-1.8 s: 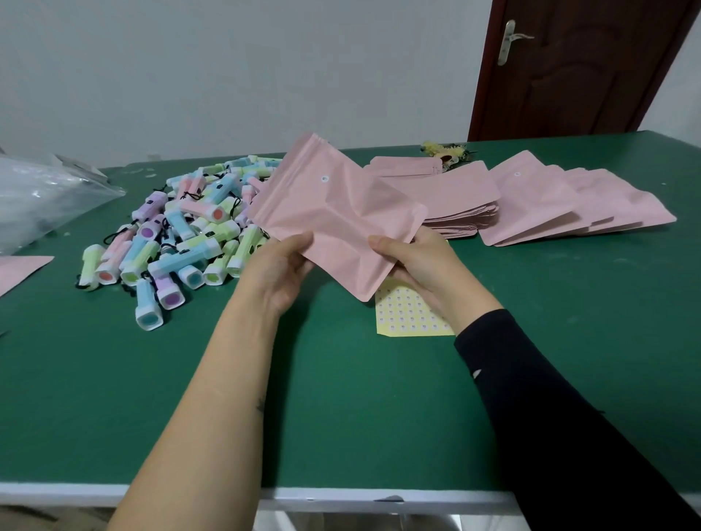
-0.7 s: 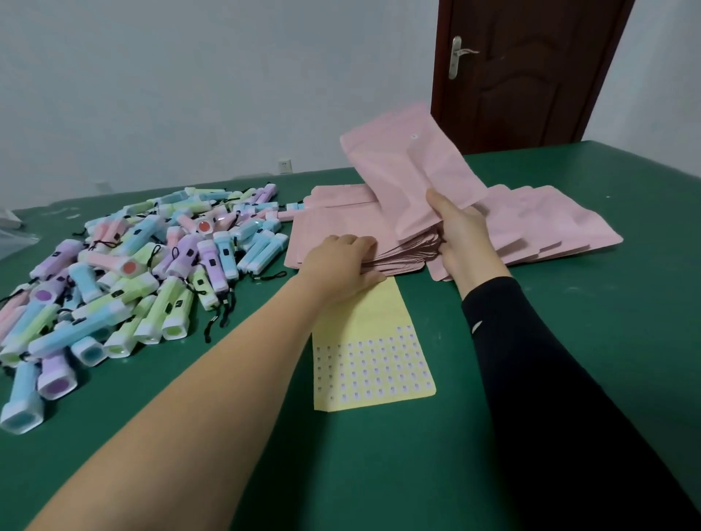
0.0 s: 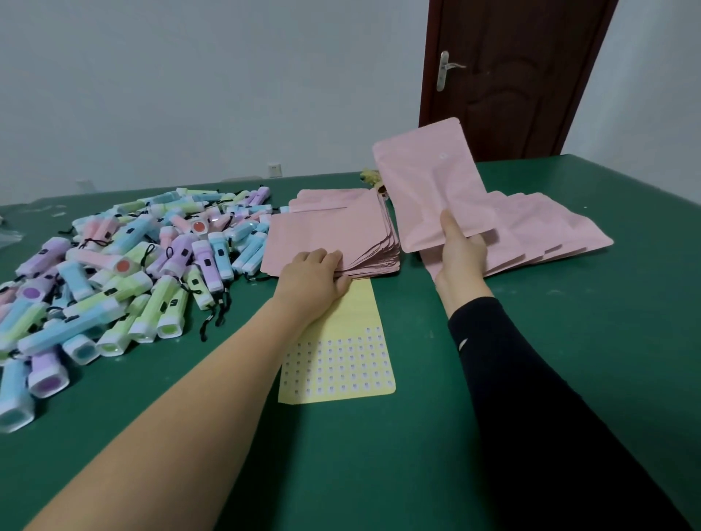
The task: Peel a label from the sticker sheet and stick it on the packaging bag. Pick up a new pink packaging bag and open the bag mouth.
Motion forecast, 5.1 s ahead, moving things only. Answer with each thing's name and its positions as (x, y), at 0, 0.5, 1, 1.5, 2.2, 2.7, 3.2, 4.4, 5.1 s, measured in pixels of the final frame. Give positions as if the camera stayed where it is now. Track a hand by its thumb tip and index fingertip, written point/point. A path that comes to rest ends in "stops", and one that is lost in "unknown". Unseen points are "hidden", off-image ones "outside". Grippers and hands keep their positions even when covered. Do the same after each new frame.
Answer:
pink packaging bag with label: (434, 184) (443, 234) (443, 230) (441, 226) (442, 232) stops
pink packaging bag: (326, 233) (326, 233) (326, 233) (326, 233) (323, 234) (318, 229) (306, 231) (225, 224) (233, 268)
yellow sticker sheet: (338, 343) (338, 343) (338, 343) (338, 343) (338, 343) (340, 339) (299, 345) (276, 383) (276, 383)
stack of pink packaging bags: (334, 243) (334, 243) (334, 243) (334, 243) (327, 251) (322, 247) (311, 250) (298, 259) (298, 259)
left hand: (347, 273)/(337, 250) (346, 273)/(336, 258) (459, 278)/(444, 244) (446, 264)/(439, 243) (279, 261)/(268, 262) (313, 290)/(273, 263) (294, 284)/(251, 262) (299, 287)/(268, 257) (266, 281)/(228, 263)
right hand: (444, 212)/(449, 228) (448, 241)/(469, 244) (512, 242)/(498, 243) (510, 253)/(512, 236) (390, 266)/(384, 251) (388, 262)/(387, 240) (380, 261)/(376, 238) (315, 219)/(314, 227) (301, 259)/(297, 253)

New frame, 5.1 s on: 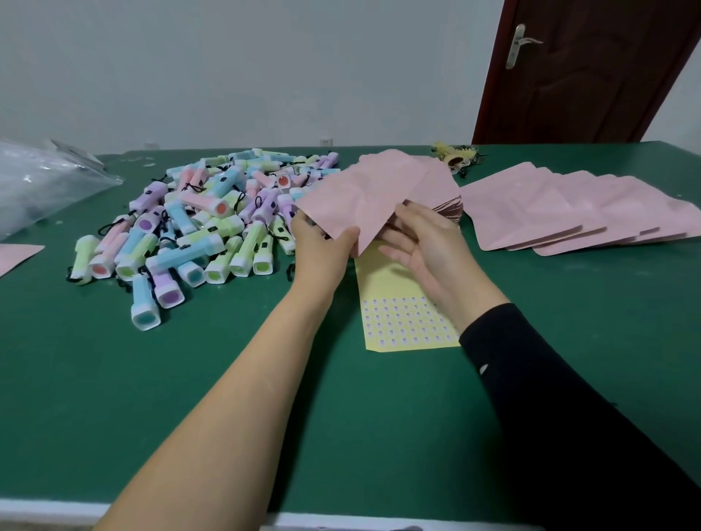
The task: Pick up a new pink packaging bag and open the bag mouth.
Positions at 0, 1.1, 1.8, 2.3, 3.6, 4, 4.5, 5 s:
pink packaging bag: (359, 199) (371, 176) (374, 176) (374, 175) (360, 177) (345, 176) stops
left hand: (353, 230)/(316, 212) (368, 207)/(369, 199) (370, 211)/(371, 199) (375, 208)/(368, 200) (377, 209)/(364, 207) (359, 197)/(360, 204) (360, 190)/(361, 200) (349, 187)/(360, 197)
right hand: (392, 211)/(389, 205) (383, 213)/(370, 195) (378, 199)/(367, 199) (380, 198)/(368, 204) (382, 195)/(361, 209) (374, 205)/(362, 194) (368, 209)/(363, 195) (362, 214)/(358, 198)

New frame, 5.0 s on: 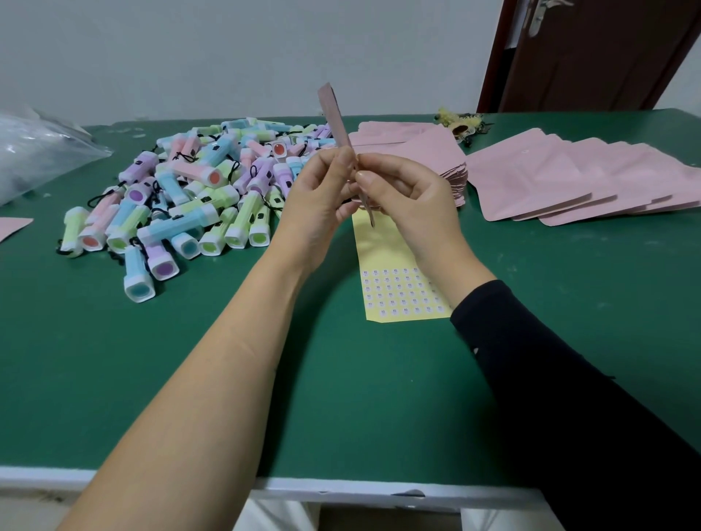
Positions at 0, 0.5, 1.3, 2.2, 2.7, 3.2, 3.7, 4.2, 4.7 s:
pink packaging bag: (342, 137) (343, 139) (348, 138) (345, 140) (347, 139) (363, 142) (406, 162) (380, 146) (385, 166)
left hand: (349, 150)/(361, 162) (337, 146)/(362, 166) (351, 146)/(364, 165) (362, 161)/(359, 173) (361, 157)/(362, 176) (362, 186)/(356, 196) (377, 191)/(390, 180) (367, 183)/(377, 177) (373, 202)/(368, 146)
right hand: (363, 179)/(358, 162) (365, 178)/(359, 163) (370, 172)/(361, 159) (373, 171)/(369, 175) (380, 164)/(378, 167) (390, 182)/(382, 202) (392, 192)/(393, 207) (391, 188)/(385, 203) (381, 200)/(376, 201)

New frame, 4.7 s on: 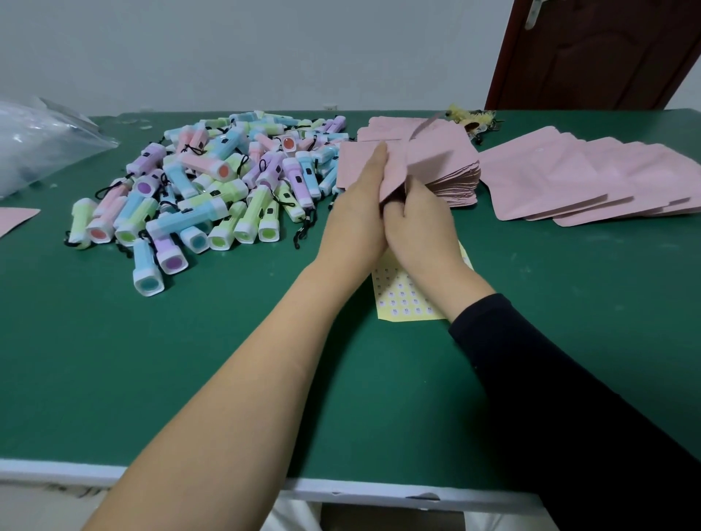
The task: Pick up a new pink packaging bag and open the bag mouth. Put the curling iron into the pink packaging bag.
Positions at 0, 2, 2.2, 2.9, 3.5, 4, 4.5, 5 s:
pink packaging bag: (399, 162) (400, 129) (399, 136) (379, 155) (366, 162) (372, 176) (223, 154) (231, 141)
green mini curling iron: (269, 220) (269, 220) (269, 220) (269, 220) (269, 220) (269, 220) (305, 195) (351, 162)
left hand: (385, 199)/(382, 141) (398, 173)/(401, 165) (389, 147)/(434, 156) (383, 150)/(429, 161) (375, 153)/(401, 163) (401, 178)/(415, 192) (220, 133)/(265, 148) (175, 121)/(261, 116)
right hand: (395, 197)/(389, 198) (344, 174)/(372, 209) (361, 163)/(362, 183) (317, 205)/(342, 173) (320, 218)/(358, 234) (313, 210)/(338, 202) (294, 230)/(286, 232) (292, 241)/(290, 218)

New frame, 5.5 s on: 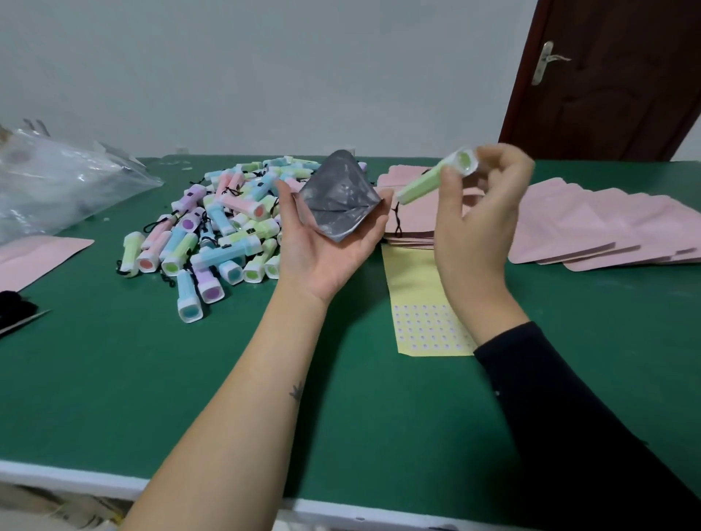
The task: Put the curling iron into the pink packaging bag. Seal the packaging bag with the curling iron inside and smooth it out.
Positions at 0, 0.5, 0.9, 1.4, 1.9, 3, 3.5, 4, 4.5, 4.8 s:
pink packaging bag: (335, 197) (372, 202) (380, 196) (438, 166) (403, 217) (401, 259) (401, 257) (455, 205) (373, 223) (387, 234)
green mini curling iron: (434, 177) (399, 196) (372, 206) hidden hidden hidden hidden hidden hidden hidden
left hand: (286, 176)/(361, 179) (342, 179)/(410, 176) (331, 172)/(419, 180) (321, 158)/(404, 187) (384, 227)/(383, 232) (403, 238)/(393, 236) (403, 244)/(389, 238) (433, 225)/(421, 187) (391, 219)/(414, 222) (391, 241)/(408, 244)
right hand: (457, 167)/(478, 148) (401, 205)/(406, 200) (465, 212)/(454, 177) (448, 208)/(444, 207) (426, 224)/(424, 220) (403, 244)/(399, 241) (398, 248)/(401, 244) (452, 200)/(454, 201) (396, 231)/(383, 191) (406, 229)/(415, 219)

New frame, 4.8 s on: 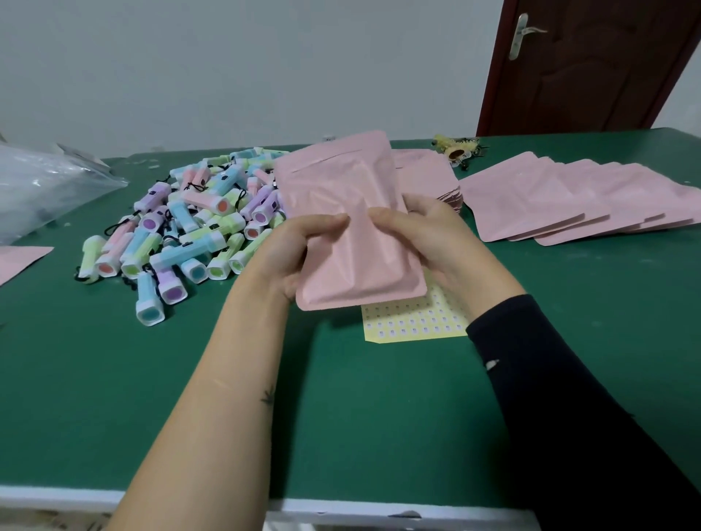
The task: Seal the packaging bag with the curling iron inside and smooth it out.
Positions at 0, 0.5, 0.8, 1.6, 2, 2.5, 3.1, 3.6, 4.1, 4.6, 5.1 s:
pink packaging bag: (348, 220) (364, 234) (370, 241) (348, 221) (384, 179) (373, 205) (372, 224) (373, 245) (370, 250) (365, 252) (377, 255)
left hand: (351, 227)/(368, 229) (349, 235)/(353, 232) (369, 230)/(365, 226) (352, 214)/(346, 212) (372, 253)/(370, 232) (351, 238)/(356, 240) (350, 219)/(351, 222) (361, 227)/(366, 232) (369, 227)/(362, 233) (360, 235)/(353, 226) (321, 203)/(325, 209)
right hand: (366, 214)/(378, 203) (372, 217)/(374, 221) (373, 213)/(384, 218) (366, 264)/(362, 255) (392, 209)/(390, 206) (383, 223)/(381, 222) (375, 214)/(381, 217) (368, 223)/(376, 221) (368, 238)/(369, 231) (360, 242)/(370, 232) (370, 244)/(387, 233)

